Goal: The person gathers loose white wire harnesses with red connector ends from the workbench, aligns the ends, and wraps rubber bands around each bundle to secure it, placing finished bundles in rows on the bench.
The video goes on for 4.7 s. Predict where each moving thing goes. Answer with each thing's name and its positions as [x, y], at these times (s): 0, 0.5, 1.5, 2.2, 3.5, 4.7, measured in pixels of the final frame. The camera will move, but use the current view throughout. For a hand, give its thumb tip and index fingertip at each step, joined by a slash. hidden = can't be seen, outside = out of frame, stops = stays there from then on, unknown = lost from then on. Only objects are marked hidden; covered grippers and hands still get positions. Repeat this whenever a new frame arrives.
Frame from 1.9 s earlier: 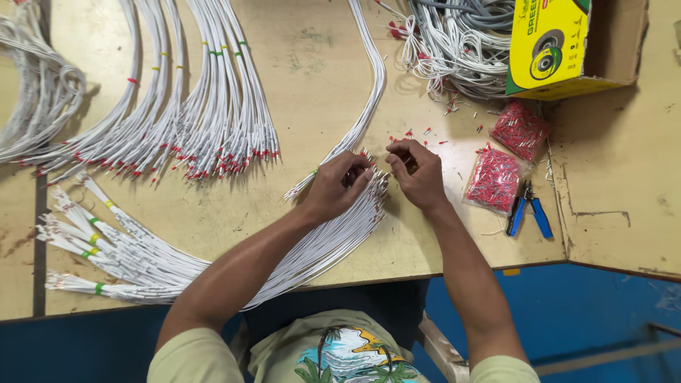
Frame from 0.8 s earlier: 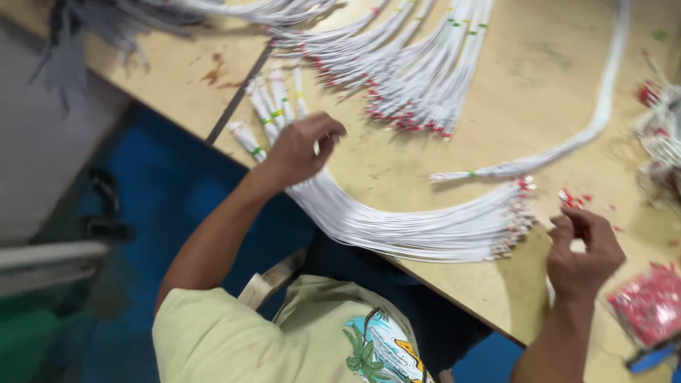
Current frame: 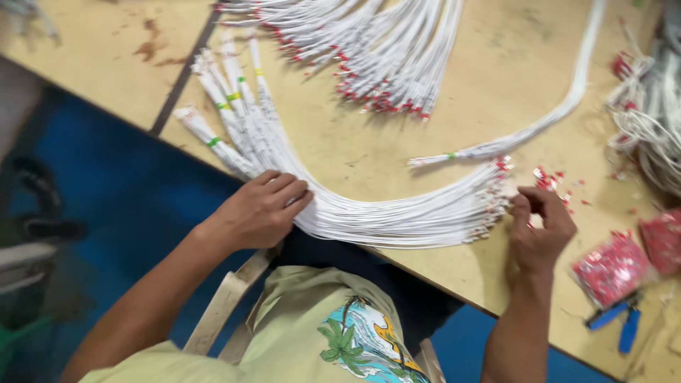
white wire bundle with red ends and green band: hidden [341, 215] [315, 212] [320, 210] [349, 209] [402, 232]
left hand: [285, 217]/[307, 194] [222, 169]/[236, 151] [223, 172]/[223, 158] [245, 166]/[247, 148] [252, 159]/[259, 136] [488, 182]/[505, 186]
right hand: [521, 196]/[521, 194] [525, 196]/[525, 198] [511, 195]/[515, 190] [400, 240]/[418, 202] [425, 221]/[426, 207] [441, 230]/[445, 229]

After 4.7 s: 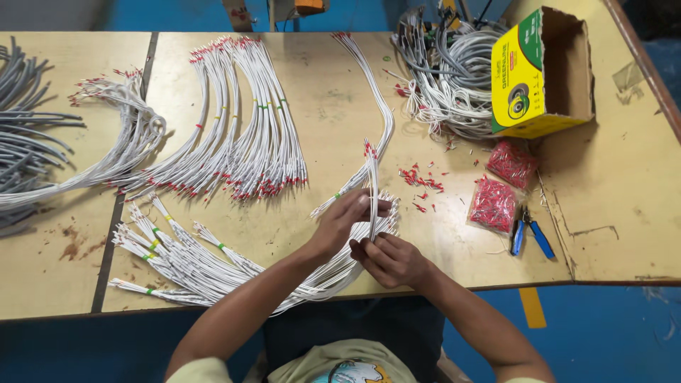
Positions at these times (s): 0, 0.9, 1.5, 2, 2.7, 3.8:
white wire bundle with red ends and green band: [332, 268] [338, 263] [344, 260] stops
left hand: [363, 198]/[379, 193] [392, 209]/[393, 206] [389, 214]/[390, 215] [393, 217]/[391, 222] [392, 215]/[389, 220] [388, 214]/[389, 219]
right hand: [359, 249]/[358, 246] [412, 180]/[414, 161] [397, 188]/[397, 160] [397, 192]/[396, 163] [391, 194]/[394, 168] [403, 189]/[394, 168]

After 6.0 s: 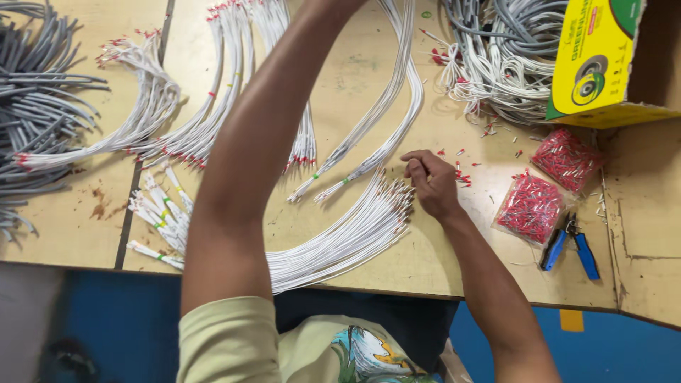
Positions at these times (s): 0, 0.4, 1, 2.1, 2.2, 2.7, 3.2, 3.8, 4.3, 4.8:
white wire bundle with red ends and green band: hidden hidden [395, 103] [397, 99] [398, 99] [400, 97] [405, 94] [408, 98] [406, 88] [404, 94]
right hand: [412, 161]/[403, 160] [394, 175]/[395, 168] [387, 181]/[391, 170] [396, 166]/[402, 143] [394, 167]/[402, 143] [391, 168]/[400, 141] [393, 168]/[401, 138] [393, 165]/[402, 138] [395, 166]/[403, 138] [400, 168]/[405, 136]

